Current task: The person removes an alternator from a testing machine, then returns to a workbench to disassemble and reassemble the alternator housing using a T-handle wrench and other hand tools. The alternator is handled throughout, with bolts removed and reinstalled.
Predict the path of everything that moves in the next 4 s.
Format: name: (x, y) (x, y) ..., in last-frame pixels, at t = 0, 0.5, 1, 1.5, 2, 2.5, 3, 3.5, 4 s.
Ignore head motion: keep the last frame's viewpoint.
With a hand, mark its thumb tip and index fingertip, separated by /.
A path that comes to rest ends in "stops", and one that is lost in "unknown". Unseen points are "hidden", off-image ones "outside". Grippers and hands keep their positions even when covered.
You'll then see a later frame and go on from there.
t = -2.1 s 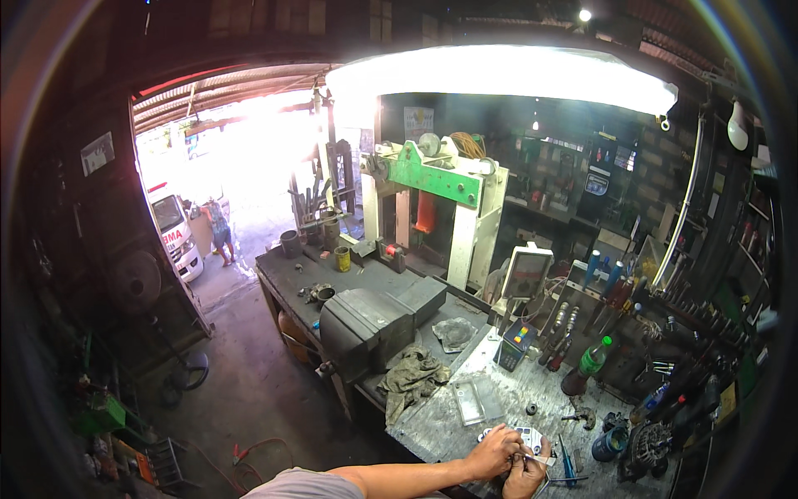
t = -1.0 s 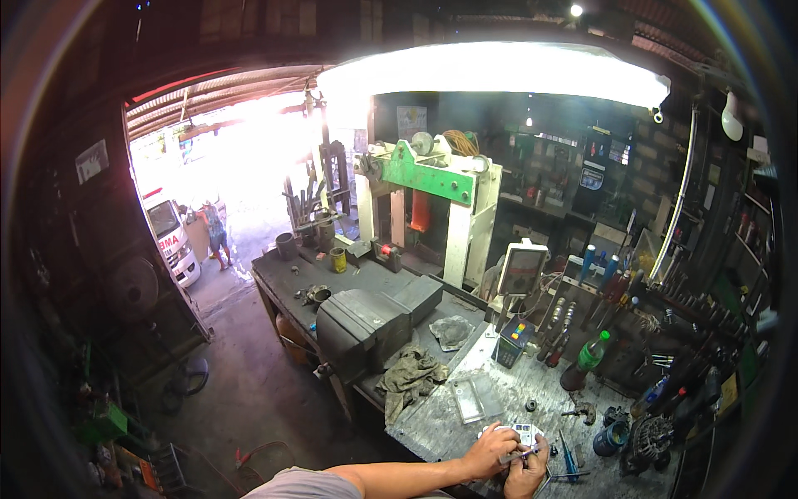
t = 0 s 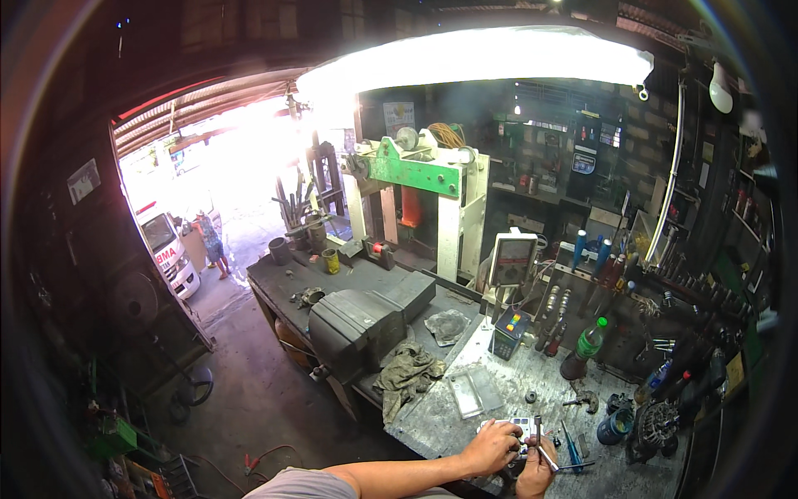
silver alternator end cover: (520, 432) (516, 436) (505, 432) (505, 432) (513, 438) (508, 413) (436, 427) (344, 470) outside
small Y-shaped socket wrench: (541, 448) (580, 472) (574, 489) stops
left hand: (513, 454)/(514, 446) (494, 441)/(495, 433) (551, 419)/(548, 414) (543, 415)/(543, 409) (511, 457)/(516, 412) (519, 433)/(507, 385) (442, 443)/(437, 405) (313, 451)/(363, 451) (319, 488)/(367, 483)
right hand: (525, 455)/(531, 443) (569, 486)/(571, 477) (565, 498)/(577, 488) outside (568, 484)/(574, 473) (537, 490)/(542, 478) outside outside outside

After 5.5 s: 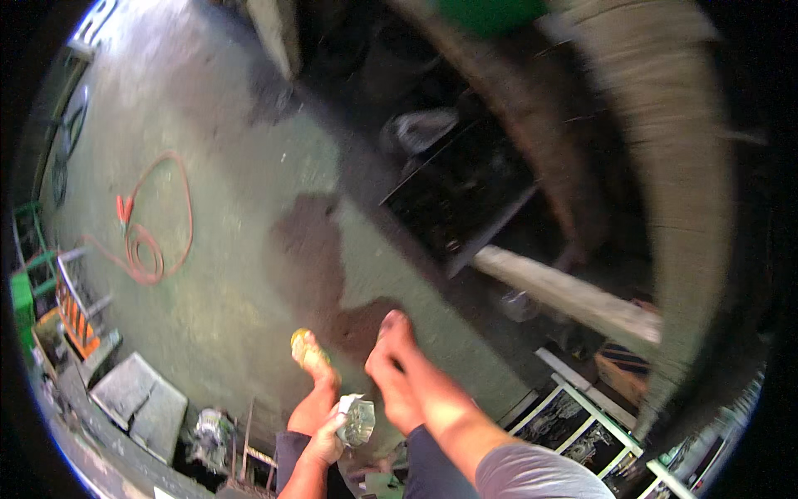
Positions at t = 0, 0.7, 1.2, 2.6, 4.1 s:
silver alternator end cover: (355, 420) (259, 436) (602, 487) (739, 321) (735, 335)
silver alternator body: (751, 355) (751, 355) (751, 355) (739, 374) (737, 380)
left hand: (341, 409)/(357, 397) (216, 474)/(258, 457) unknown
right hand: (389, 319)/(390, 313) (654, 480)/(658, 475) (723, 349)/(724, 338) (734, 402)/(745, 363) (725, 414)/(758, 357)

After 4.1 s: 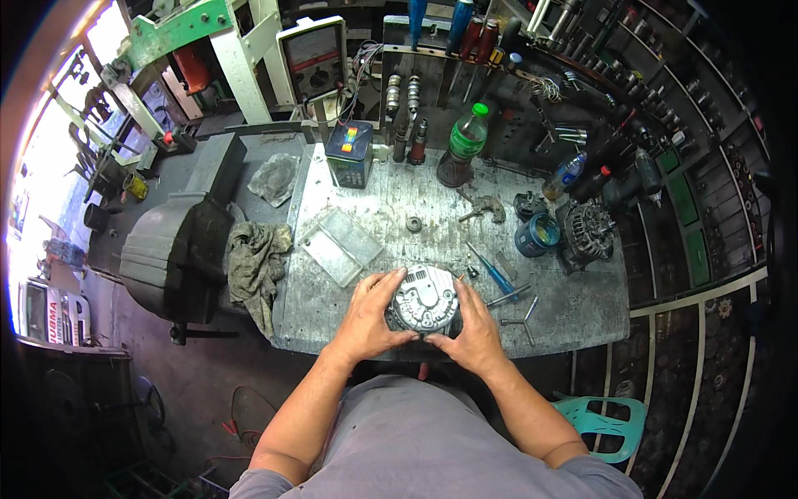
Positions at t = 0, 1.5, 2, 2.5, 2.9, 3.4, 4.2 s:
silver alternator body: (425, 319) (409, 317) (417, 311) (422, 313) (425, 316) (431, 319) (420, 316)
left hand: (412, 335)/(402, 271) (396, 332)/(383, 268) (405, 327)/(394, 263) (413, 328)/(402, 263) (415, 329)/(404, 265) (418, 331)/(407, 269) (410, 330)/(398, 268)

